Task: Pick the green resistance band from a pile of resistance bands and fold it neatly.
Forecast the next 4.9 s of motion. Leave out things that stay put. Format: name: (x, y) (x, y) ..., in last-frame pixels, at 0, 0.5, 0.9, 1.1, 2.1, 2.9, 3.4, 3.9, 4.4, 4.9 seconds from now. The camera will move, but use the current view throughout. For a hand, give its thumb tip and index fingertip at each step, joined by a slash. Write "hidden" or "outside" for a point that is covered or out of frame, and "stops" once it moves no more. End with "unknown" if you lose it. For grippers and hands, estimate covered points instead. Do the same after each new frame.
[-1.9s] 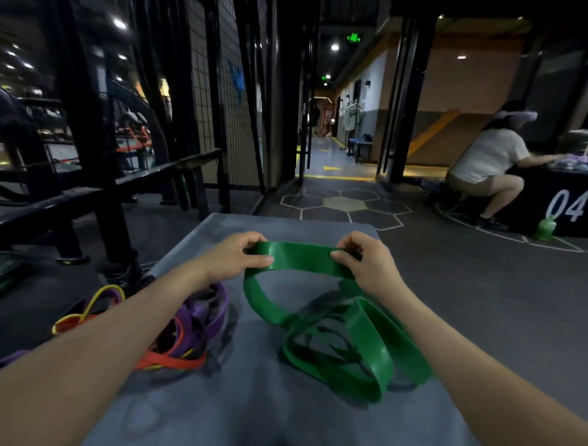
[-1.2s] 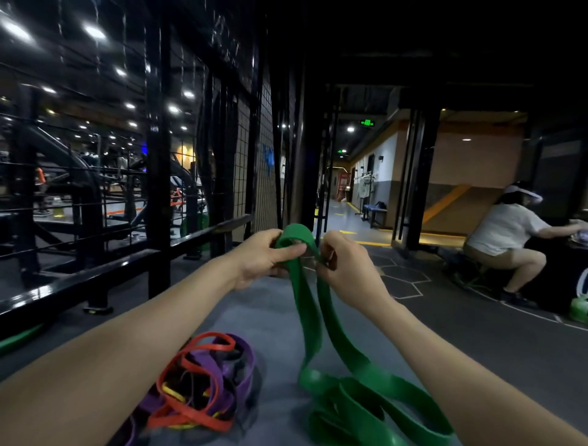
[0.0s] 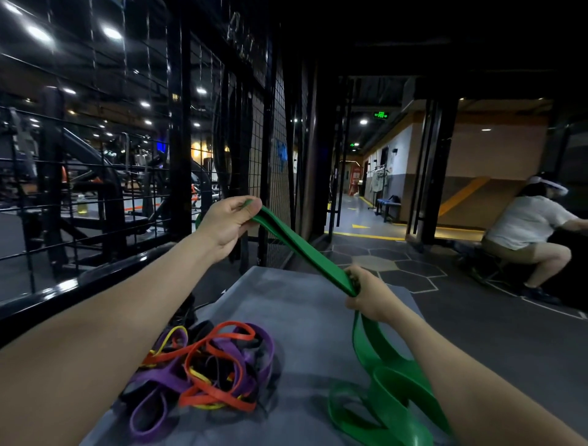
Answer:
green resistance band: (369, 340) (370, 344) (388, 355) (392, 357) (362, 346) (298, 335) (309, 348) (353, 351) (357, 388) (372, 385)
left hand: (258, 201)/(262, 200) (227, 231)/(236, 232) (234, 245)/(237, 249) (237, 269)/(243, 272) (313, 233)/(314, 232) (307, 219)/(308, 224) (299, 222)/(298, 230) (265, 226)/(265, 230) (333, 343)/(325, 306) (397, 266)/(389, 264)
right hand: (346, 302)/(340, 277) (338, 307)/(342, 290) (346, 318)/(351, 304) (353, 314)/(352, 303) (368, 347)/(363, 328) (339, 299)/(336, 285) (304, 303)/(298, 309) (353, 323)/(345, 308) (401, 277)/(388, 261) (387, 271)/(388, 251)

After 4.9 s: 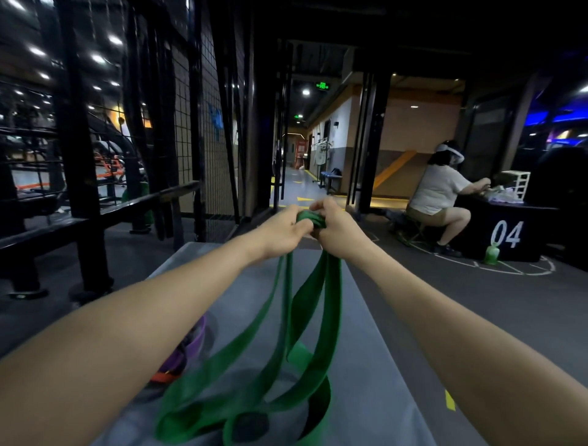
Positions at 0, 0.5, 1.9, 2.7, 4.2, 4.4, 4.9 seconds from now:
green resistance band: (294, 336) (298, 329) (367, 295) (251, 338) (249, 368) (238, 349) (238, 334)
left hand: (316, 223)/(310, 222) (275, 228)/(273, 220) (303, 149)/(302, 145) (225, 271)/(214, 273) (240, 333)/(227, 325) (227, 320)/(214, 313) (224, 320)/(209, 311)
right hand: (309, 229)/(310, 210) (312, 220)/(299, 218) (378, 239)/(371, 230) (285, 339)/(290, 336) (257, 381)/(270, 365) (259, 355)/(271, 350) (292, 333)/(294, 310)

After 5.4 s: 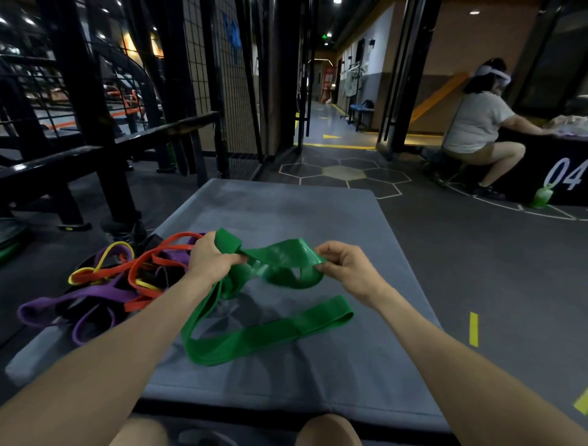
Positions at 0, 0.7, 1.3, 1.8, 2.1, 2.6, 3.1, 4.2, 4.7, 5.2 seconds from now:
green resistance band: (266, 276) (250, 311) (297, 250) (364, 187) (334, 178) (343, 173) (352, 175) (326, 229) (308, 242) (323, 245)
left hand: (249, 258)/(236, 242) (242, 239)/(241, 223) (298, 156)/(299, 131) (340, 39)/(336, 21) outside (366, 87)/(343, 55) (361, 185)/(352, 170) (330, 242)/(325, 226) (346, 257)/(342, 240) (267, 218)/(258, 210)
right hand: (315, 267)/(310, 260) (321, 262)/(318, 241) (300, 127)/(285, 111) (359, 25)/(342, 15) outside/(360, 1) (371, 9)/(353, 21) (438, 33)/(418, 43) (397, 231)/(397, 219) (352, 246)/(345, 238) (352, 252)/(349, 247)

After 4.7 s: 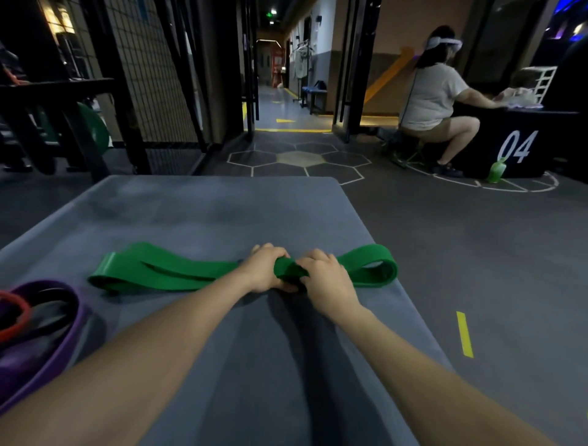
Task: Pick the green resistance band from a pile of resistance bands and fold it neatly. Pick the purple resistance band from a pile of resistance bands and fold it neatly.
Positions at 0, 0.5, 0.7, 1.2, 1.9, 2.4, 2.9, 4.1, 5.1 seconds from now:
green resistance band: (234, 273) (257, 276) (242, 277) (216, 275) (216, 272) (203, 277) (212, 273) (256, 280) (235, 296)
tangle of red, yellow and black bands: (18, 317) (18, 317) (18, 317) (18, 317) (18, 317) (18, 317) (18, 317) (18, 317) (4, 338)
left hand: (297, 290)/(290, 261) (159, 241)/(142, 228) (143, 258)/(120, 250) (131, 235)/(112, 256) (121, 222)/(124, 223) (100, 260)/(65, 241) (125, 288)/(154, 255) (235, 288)/(248, 260) outside
right hand: (305, 274)/(294, 260) (306, 284)/(301, 273) (266, 283)/(272, 271) (227, 278)/(218, 263) (235, 274)/(231, 252) (226, 287)/(217, 267) (228, 287)/(223, 263) (298, 289)/(295, 262) outside

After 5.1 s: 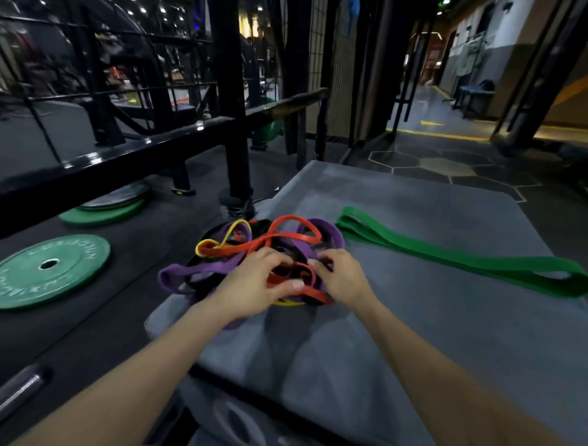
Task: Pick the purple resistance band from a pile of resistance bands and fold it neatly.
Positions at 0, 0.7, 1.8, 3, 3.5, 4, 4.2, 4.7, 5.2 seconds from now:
purple resistance band: (243, 260) (243, 260) (301, 252) (322, 273) (321, 274) (287, 238) (291, 213) (376, 151) (343, 213)
tangle of red, yellow and black bands: (266, 250) (269, 261) (264, 265) (291, 302) (303, 308) (258, 276) (268, 293) stops
left hand: (309, 287)/(295, 263) (273, 270)/(271, 267) (270, 261)/(257, 251) (274, 253)/(270, 249) (301, 233)/(305, 250) (269, 149)/(267, 159) (270, 145)/(275, 126) (357, 199)/(340, 228) (350, 140)/(341, 158)
right hand: (308, 261)/(313, 267) (339, 250)/(334, 244) (307, 247)/(307, 243) (345, 270)/(343, 266) (327, 259)/(332, 266) (311, 98)/(309, 93) (318, 32)/(316, 23) outside (451, 166)/(450, 179)

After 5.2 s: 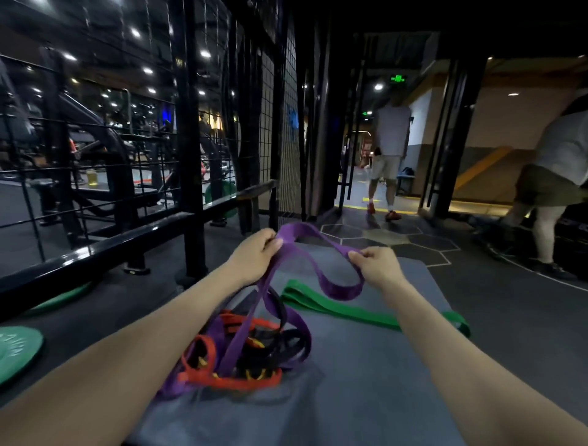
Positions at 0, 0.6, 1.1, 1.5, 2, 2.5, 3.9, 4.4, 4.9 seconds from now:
purple resistance band: (276, 290) (283, 307) (295, 311) (292, 265) (310, 276) (340, 301) (310, 319) (302, 283) (304, 268)
tangle of red, yellow and black bands: (234, 354) (237, 367) (232, 369) (231, 358) (212, 359) (223, 361) (239, 385) (234, 363) (232, 367)
left hand: (281, 239)/(274, 251) (303, 277)/(299, 280) (275, 296)/(279, 302) (236, 270)/(230, 266) (326, 298)/(311, 270) (301, 349)/(299, 312) (296, 301)/(289, 311) (260, 264)/(251, 271) (268, 259)/(257, 272)
right hand: (348, 254)/(350, 262) (290, 300)/(299, 279) (310, 291)/(320, 285) (325, 245)/(325, 244) (330, 252)/(330, 251) (386, 277)/(389, 279) (312, 300)/(325, 317) (321, 272)/(322, 274) (326, 250)/(322, 247)

